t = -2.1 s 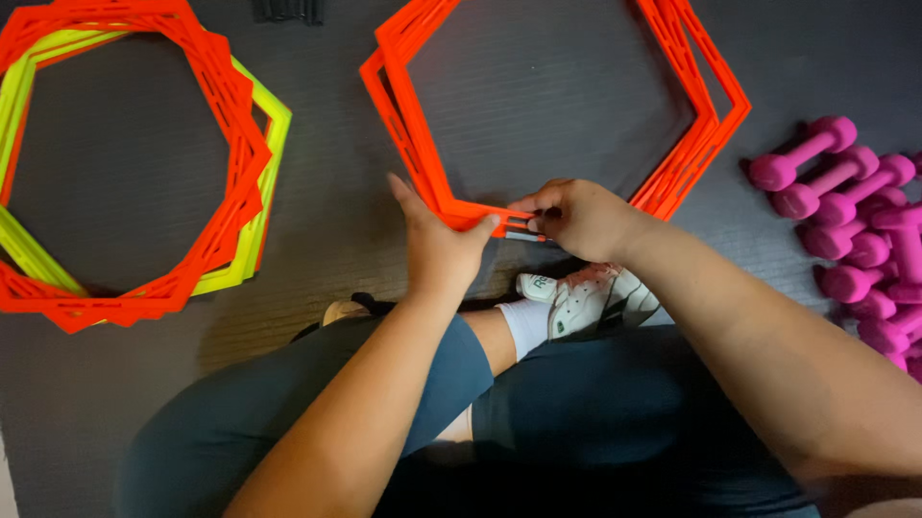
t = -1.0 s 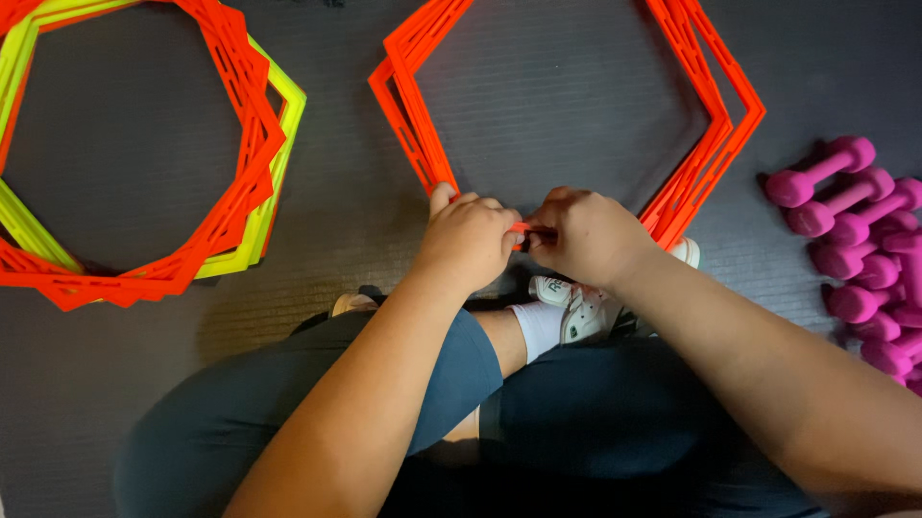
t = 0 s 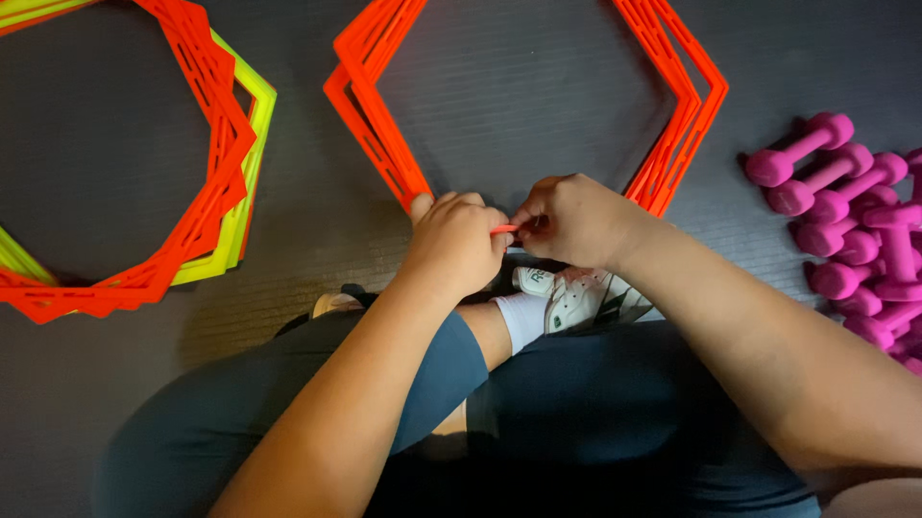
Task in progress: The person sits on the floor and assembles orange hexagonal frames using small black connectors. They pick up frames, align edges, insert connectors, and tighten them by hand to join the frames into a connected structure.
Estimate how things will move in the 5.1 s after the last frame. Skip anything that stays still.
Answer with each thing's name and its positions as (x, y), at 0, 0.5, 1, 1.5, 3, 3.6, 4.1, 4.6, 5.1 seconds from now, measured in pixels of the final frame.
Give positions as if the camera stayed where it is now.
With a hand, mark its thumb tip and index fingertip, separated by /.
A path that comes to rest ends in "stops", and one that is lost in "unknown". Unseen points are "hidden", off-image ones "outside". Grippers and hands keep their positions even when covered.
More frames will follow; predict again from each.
orange hexagonal frame: (519, 72) (513, 86) (514, 88) (525, 75) (507, 56) (511, 48) (518, 45) (519, 49) (518, 54)
orange hexagonal frame: (526, 86) (530, 96) (531, 94) (527, 84) (509, 71) (514, 65) (520, 66) (516, 70) (514, 77)
left hand: (503, 240)/(504, 230) (508, 252)/(502, 244) (506, 249)/(503, 244) (511, 247)/(505, 234) (516, 212)/(519, 193) (525, 206)/(528, 187) (524, 203)/(526, 188) (521, 205)/(524, 200) (521, 208)/(527, 204)
right hand: (521, 237)/(517, 224) (510, 243)/(505, 234) (514, 245)/(510, 236) (541, 241)/(531, 227) (548, 228)/(550, 205) (541, 210)/(543, 180) (537, 207)/(539, 193) (525, 209)/(535, 202) (546, 217)/(538, 206)

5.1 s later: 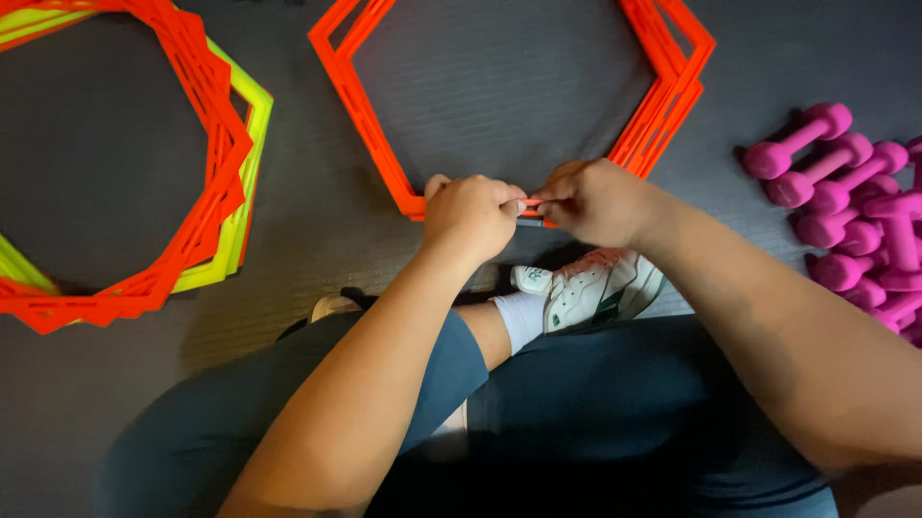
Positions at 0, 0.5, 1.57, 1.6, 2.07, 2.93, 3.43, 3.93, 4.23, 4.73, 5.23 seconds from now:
orange hexagonal frame: (510, 52) (501, 53) (533, 56) (534, 58) outside outside outside outside outside (584, 91) (555, 89)
orange hexagonal frame: (507, 75) (506, 77) (517, 85) (517, 85) (517, 85) (527, 73) (506, 105) (470, 92) (328, 78) outside outside
stack of orange hexagonal frames: (498, 83) (498, 83) (498, 83) (498, 83) (498, 83) (498, 83) (537, 114) (550, 113) (560, 112) (547, 98) (547, 98)
small black connector: hidden hidden hidden hidden (498, 240) (506, 217) (405, 213) (371, 181) (189, 195) hidden hidden
small black connector: hidden hidden hidden hidden (548, 255) (559, 226) (442, 236) (417, 222) (268, 285) hidden hidden
left hand: (517, 204)/(523, 201) (518, 206)/(524, 202) (536, 230)/(524, 211) (539, 238)/(525, 213) (428, 143)/(337, 125) (446, 183)/(432, 197) (370, 153)/(375, 177) (288, 117)/(321, 111) (29, 67)/(120, 70) unknown
right hand: (542, 213)/(534, 203) (544, 224)/(539, 211) (547, 238)/(538, 216) (546, 238)/(538, 216) (668, 88)/(681, 55) (763, 22)/(768, 3) outside unknown

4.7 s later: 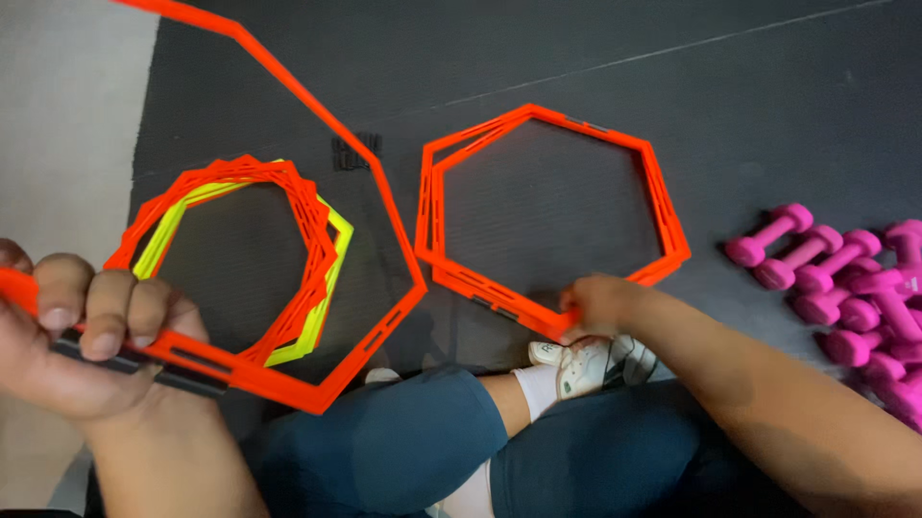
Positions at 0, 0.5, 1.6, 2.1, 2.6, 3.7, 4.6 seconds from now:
orange hexagonal frame: (187, 201) (382, 129) (559, 198) (543, 213) (553, 216) stops
small black connector: (98, 354) (265, 268) (472, 285) (496, 307) (511, 309) (503, 300) (504, 300)
small black connector: (190, 381) (292, 287) (496, 293) (524, 313) (540, 315) stops
left hand: outside/(7, 262) (185, 212)/(220, 188) (467, 265)/(465, 256) (491, 286)/(487, 281) (503, 286)/(498, 280) (529, 304)/(500, 277) (529, 302)/(501, 278)
right hand: (565, 346)/(566, 317) (572, 274)/(539, 249) (711, 192)/(708, 197) (572, 246)/(552, 235) (558, 275)/(552, 273) (545, 324)/(539, 309) (573, 269)/(559, 308)

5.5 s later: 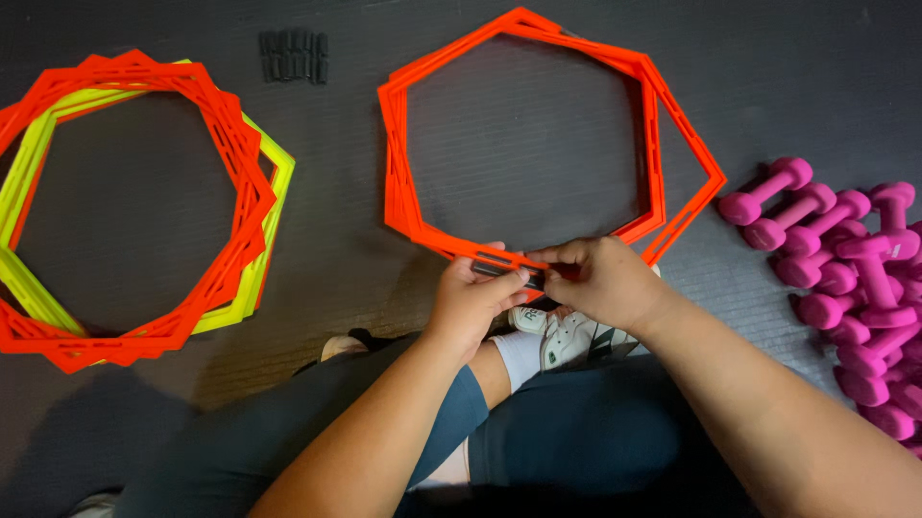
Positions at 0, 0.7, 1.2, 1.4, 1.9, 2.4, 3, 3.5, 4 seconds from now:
orange hexagonal frame: (547, 161) (540, 152) (615, 128) (599, 153) (593, 158) (630, 147) (650, 138) (616, 158) (592, 185)
small black connector: (530, 281) (530, 291) (528, 298) (531, 303) (534, 304) (533, 310) (531, 309) (533, 311) hidden
left hand: (528, 272)/(503, 246) (526, 276)/(502, 251) (526, 286)/(506, 260) (528, 286)/(505, 258) (527, 287)/(507, 253) (527, 307)/(510, 260) (526, 307)/(511, 257) (528, 308)/(512, 262) (537, 305)/(510, 261)
right hand: (536, 292)/(521, 269) (540, 295)/(527, 279) (532, 298)/(529, 283) (533, 295)/(529, 281) (530, 292)/(524, 282) (526, 297)/(525, 287) (528, 295)/(525, 285) (546, 298)/(538, 294) (529, 299)/(530, 310)

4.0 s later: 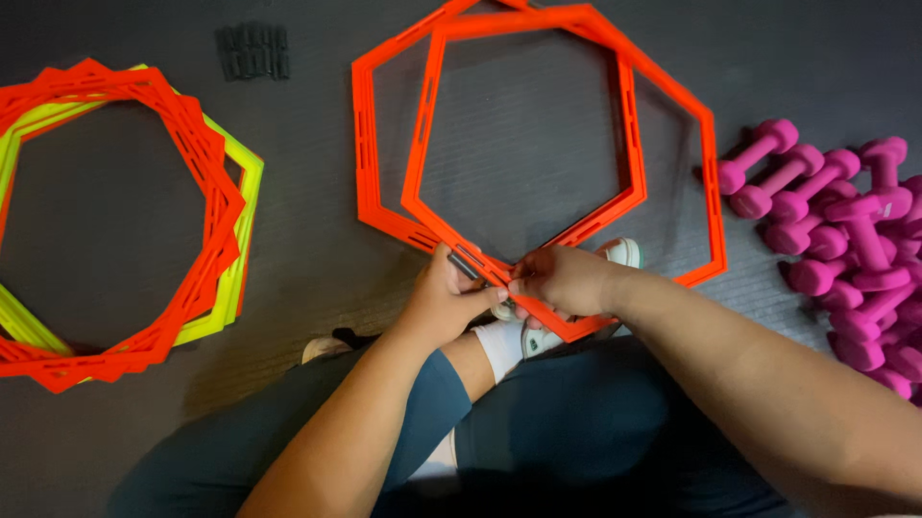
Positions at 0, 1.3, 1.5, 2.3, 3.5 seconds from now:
orange hexagonal frame: (562, 164) (546, 142) (546, 141) (577, 166) (586, 163)
small black connector: (462, 265) (501, 262) (505, 268) (494, 272) (504, 277)
small black connector: hidden (536, 277) (541, 281) (529, 298) (536, 302)
left hand: (514, 292)/(485, 248) (497, 256)/(489, 235) (503, 259)/(500, 244) (498, 270)/(498, 252) (513, 279)/(500, 241)
right hand: (504, 287)/(508, 297) (504, 268)/(498, 259) (512, 266)/(508, 254) (504, 279)/(508, 265) (498, 270)/(492, 258)

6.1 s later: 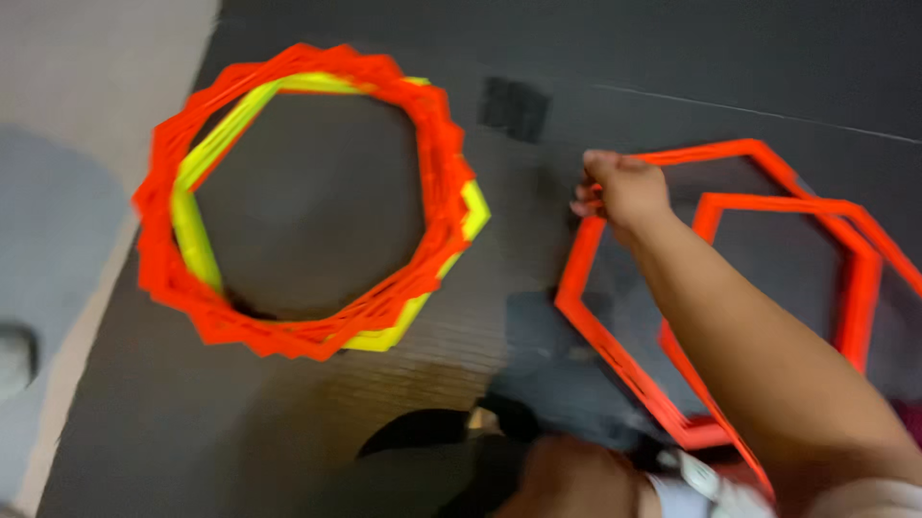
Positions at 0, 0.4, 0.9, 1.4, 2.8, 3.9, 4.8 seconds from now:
orange hexagonal frame: (720, 281) (720, 281) (720, 281) (720, 281) (720, 281) (701, 301) (788, 292)
orange hexagonal frame: (814, 345) (810, 381) (876, 435) (819, 282) (238, 215) (378, 299) (378, 299)
left hand: (639, 512)/(625, 495) (691, 503)/(656, 445) (714, 440)/(691, 400) (524, 320)/(510, 285) (162, 296)/(155, 294) (687, 493)/(699, 444) (851, 454)/(899, 451)
right hand: (592, 158)/(594, 167) (900, 420)/(903, 408) outside (855, 388)/(842, 382) (404, 251)/(414, 248) (805, 390)/(818, 389) outside

